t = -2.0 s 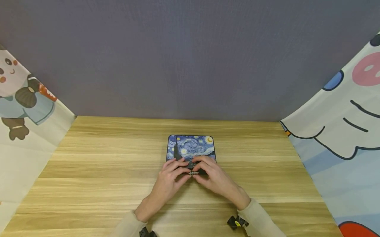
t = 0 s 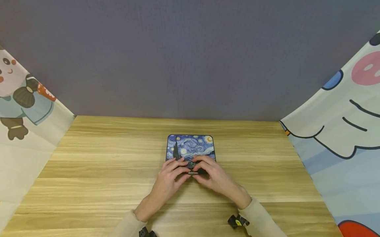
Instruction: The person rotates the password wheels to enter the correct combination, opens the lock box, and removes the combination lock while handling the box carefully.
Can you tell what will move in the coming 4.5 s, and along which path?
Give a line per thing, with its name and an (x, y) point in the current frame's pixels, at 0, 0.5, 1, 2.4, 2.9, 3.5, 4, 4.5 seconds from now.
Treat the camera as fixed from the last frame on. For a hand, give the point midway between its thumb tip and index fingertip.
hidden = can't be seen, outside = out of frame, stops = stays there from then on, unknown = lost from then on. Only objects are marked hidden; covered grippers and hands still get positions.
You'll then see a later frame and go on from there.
right hand: (196, 176) (197, 176) (197, 176) (197, 179) (197, 182) (197, 184) (197, 185) (200, 186)

